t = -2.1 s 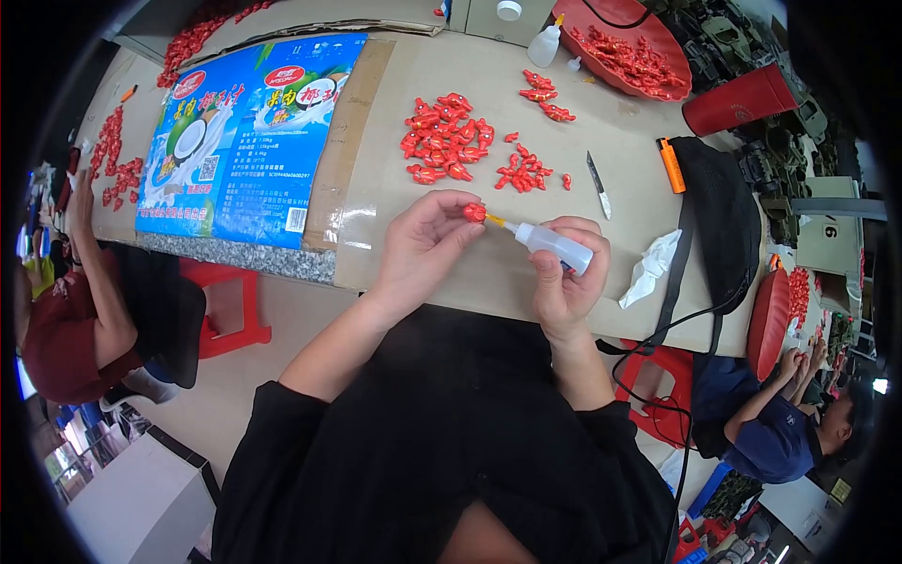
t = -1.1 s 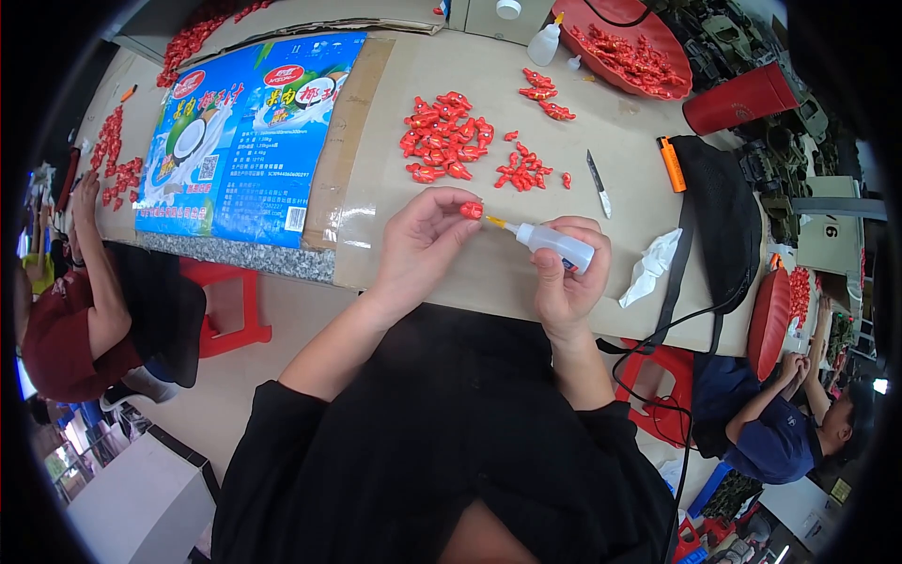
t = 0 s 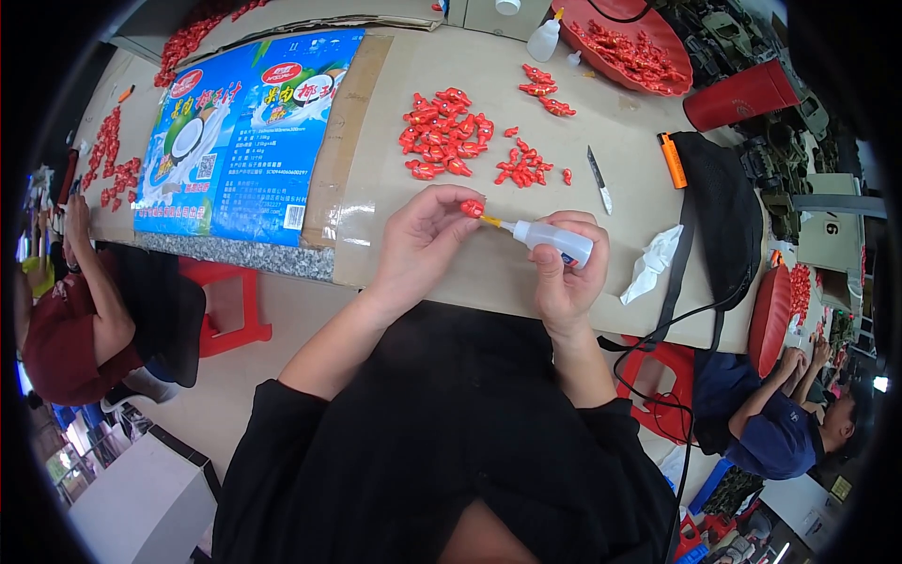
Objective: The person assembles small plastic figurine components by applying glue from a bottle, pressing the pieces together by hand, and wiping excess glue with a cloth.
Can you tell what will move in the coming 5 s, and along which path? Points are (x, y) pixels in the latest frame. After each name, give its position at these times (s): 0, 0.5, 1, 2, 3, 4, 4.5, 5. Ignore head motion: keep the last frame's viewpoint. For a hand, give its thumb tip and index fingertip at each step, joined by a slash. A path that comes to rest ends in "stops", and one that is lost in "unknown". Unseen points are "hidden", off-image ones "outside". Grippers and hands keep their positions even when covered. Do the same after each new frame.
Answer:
white glue bottle with yellow nozzle: (554, 240) (559, 236) (558, 234) (607, 216) stops
red plastic figurine body: hidden (472, 207) (474, 208) (473, 203) (480, 206) (491, 242) stops
small red plastic figurine part: hidden hidden hidden hidden (525, 199) (512, 242) (507, 248) (506, 251)
right hand: (539, 248)/(560, 227) (546, 245)/(567, 225) (544, 242)/(568, 222) (596, 224)/(626, 209) (536, 202)/(527, 197) (526, 242)/(523, 236) (518, 251)/(515, 246) (514, 252)/(512, 248)

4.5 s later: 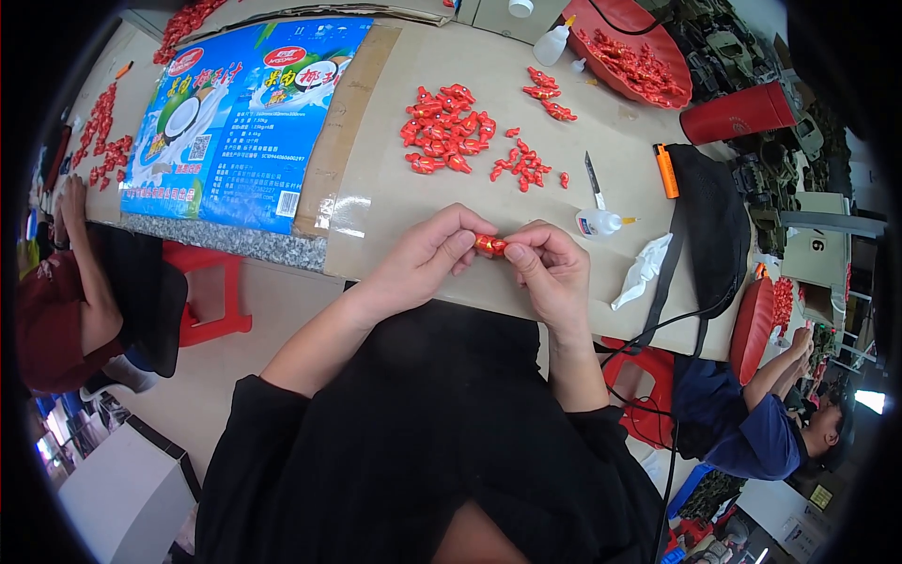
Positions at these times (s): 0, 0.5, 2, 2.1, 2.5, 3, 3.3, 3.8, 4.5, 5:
left hand: (474, 236)/(490, 241) (479, 250)/(503, 232) (484, 259)/(507, 234) (484, 259)/(507, 235) (484, 257)/(505, 235) (485, 257)/(503, 235) (485, 257)/(504, 235) (483, 256)/(504, 236) (477, 256)/(501, 224) (478, 254)/(495, 232)

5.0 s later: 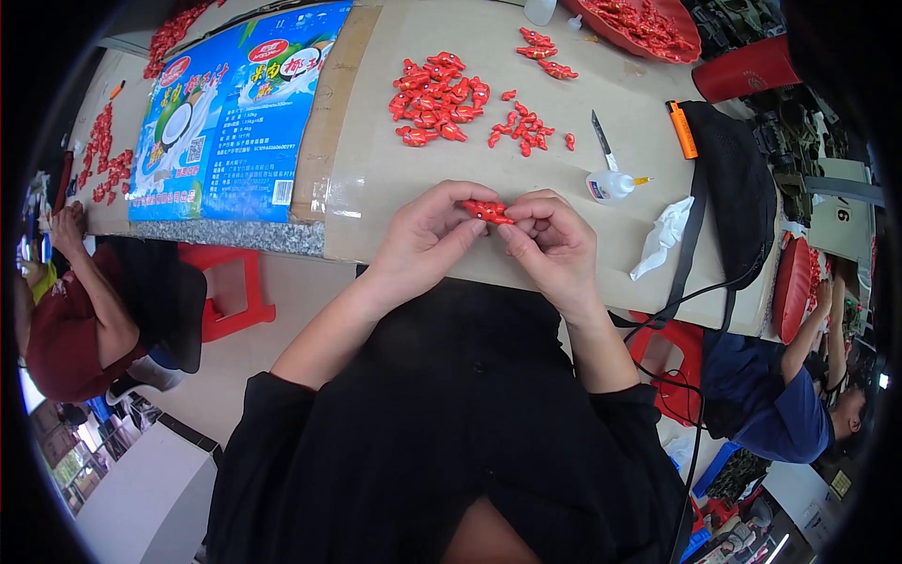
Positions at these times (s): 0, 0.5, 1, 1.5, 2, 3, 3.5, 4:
white glue bottle with yellow nozzle: (612, 185) (612, 185) (612, 185) (612, 185) (612, 185) (627, 202) (570, 179) (592, 170)
red plastic figurine body: (485, 210) (488, 213) (489, 216) (488, 201) (576, 58) stops
small red plastic figurine part: (505, 220) (502, 219) (501, 224) (509, 200) (588, 62) stops
red plastic figurine body: hidden hidden hidden hidden hidden hidden (517, 195) (476, 170)
left hand: (481, 225)/(497, 202) (490, 227)/(500, 201) (486, 231)/(506, 207) (491, 221)/(501, 189) (534, 57)/(537, 41) (447, 132)/(452, 111) (500, 198)/(511, 184) (491, 188)/(478, 165)
right hand: (509, 231)/(513, 215) (511, 221)/(510, 218) (507, 226)/(509, 228) (528, 216)/(527, 207) (608, 236)/(614, 223) (631, 206)/(635, 179) (595, 185)/(576, 147) (624, 177)/(601, 150)

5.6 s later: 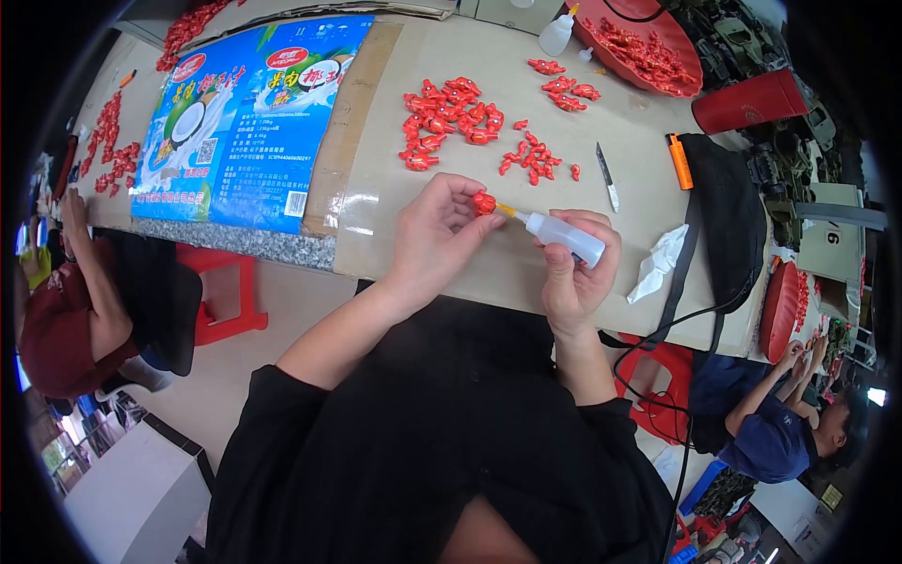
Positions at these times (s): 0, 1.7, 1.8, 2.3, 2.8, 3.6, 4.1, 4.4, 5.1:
white glue bottle with yellow nozzle: (565, 237) (566, 236) (567, 236) (568, 236) (569, 236) (568, 235) (570, 233) (553, 185) (374, 157)
red plastic figurine body: (483, 203) (483, 202) (484, 202) (482, 202) (486, 203) (486, 203) (485, 202) (487, 256) (420, 280)
left hand: (500, 219)/(482, 195) (498, 219)/(484, 192) (497, 220)/(483, 192) (496, 219)/(482, 192) (496, 220)/(487, 191) (496, 221)/(489, 191) (495, 219)/(488, 189) (491, 269)/(483, 235) (435, 296)/(418, 265)

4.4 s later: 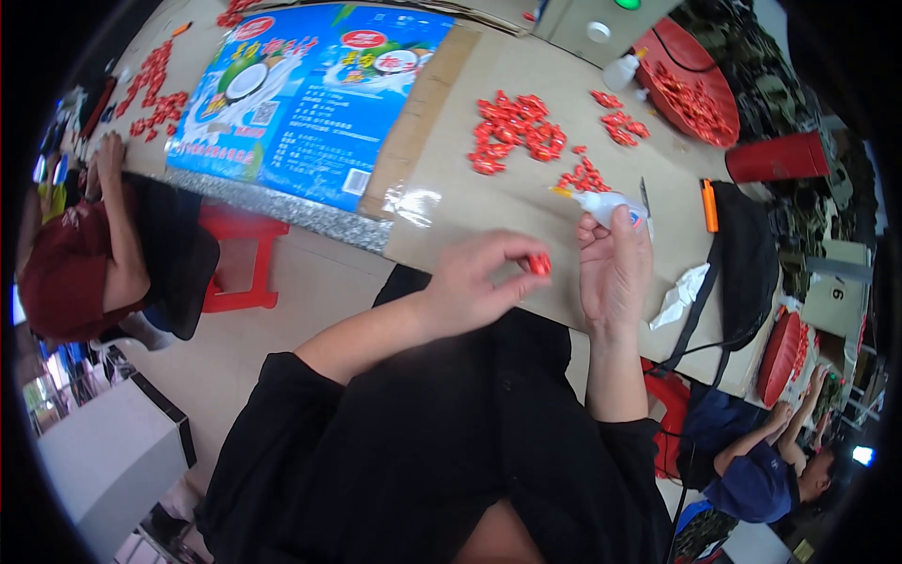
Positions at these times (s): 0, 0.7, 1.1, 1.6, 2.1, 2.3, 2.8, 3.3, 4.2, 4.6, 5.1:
white glue bottle with yellow nozzle: (607, 209) (445, 152) (449, 155) (442, 167) (444, 203) (473, 197) (444, 243) (397, 298) (350, 298) (358, 311) (371, 307)
red plastic figurine body: (538, 264) (473, 277) (479, 274) (481, 275) (432, 255) (411, 236) (413, 249) (369, 296) (334, 303) (342, 314) (356, 310)
orange lighter: (710, 206) (710, 206) (710, 206) (710, 206) (710, 206) (710, 206) (710, 206) (710, 191) (393, 302) hidden hidden
left hand: (539, 277)/(539, 244) (485, 295)/(475, 262) (491, 295)/(482, 259) (490, 297)/(481, 260) (456, 285)/(443, 250) (428, 238)/(436, 219) (449, 254)/(448, 240) (404, 311)/(405, 296) (359, 309)/(354, 304) (366, 317)/(361, 317) (379, 314)/(375, 314)
right hand: (625, 208)/(618, 198) (424, 150)/(439, 153) (431, 152)/(444, 156) (426, 171)/(441, 161) (435, 222)/(441, 200) (483, 194)/(482, 182) (624, 199)/(623, 179) (712, 207)/(718, 203) (389, 317)/(387, 306) (348, 258)/(379, 266) (364, 256)/(383, 250)

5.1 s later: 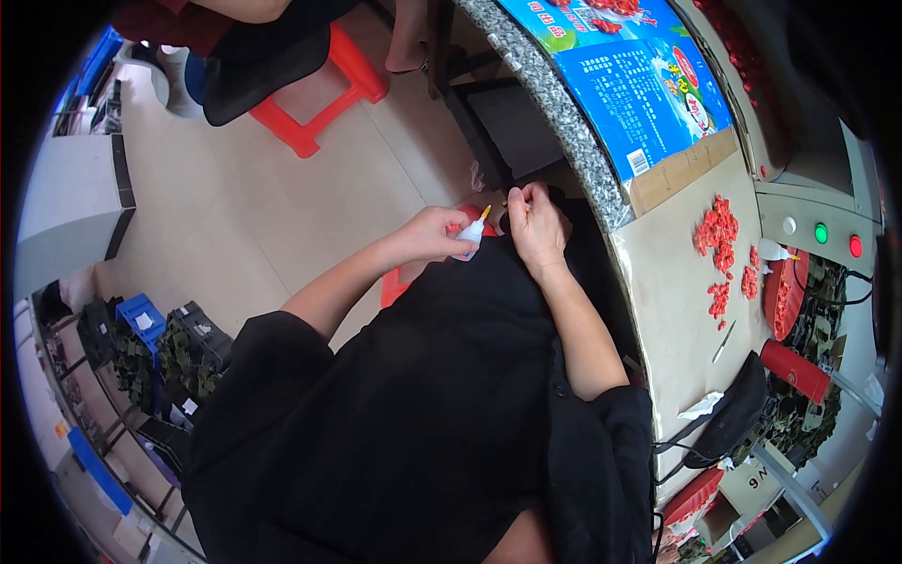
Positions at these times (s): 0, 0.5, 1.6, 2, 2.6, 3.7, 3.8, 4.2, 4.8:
white glue bottle with yellow nozzle: (469, 238) (471, 240) (472, 241) (473, 240) (473, 241) (462, 232) (485, 237) (646, 417) (689, 395)
red plastic figurine body: (452, 230) (455, 231) (455, 233) (455, 232) (456, 232) (440, 219) (464, 218) (561, 263) (693, 341)
orange lighter: hidden hidden hidden hidden hidden (644, 343) (730, 367) (734, 374) (757, 405)
left hand: (475, 250)/(466, 247) (476, 252)/(469, 248) (476, 254)/(467, 247) (476, 254)/(467, 247) (476, 255)/(469, 247) (461, 247)/(457, 238) (488, 252)/(484, 240) (631, 427)/(659, 410) (686, 384)/(695, 365)
right hand: (514, 193)/(525, 201) (514, 197)/(528, 203) (513, 201)/(526, 205) (512, 201)/(526, 205) (512, 201)/(526, 208) (610, 343)/(613, 319) (717, 364)/(718, 348) (731, 383)/(737, 388) (675, 402)/(696, 374)

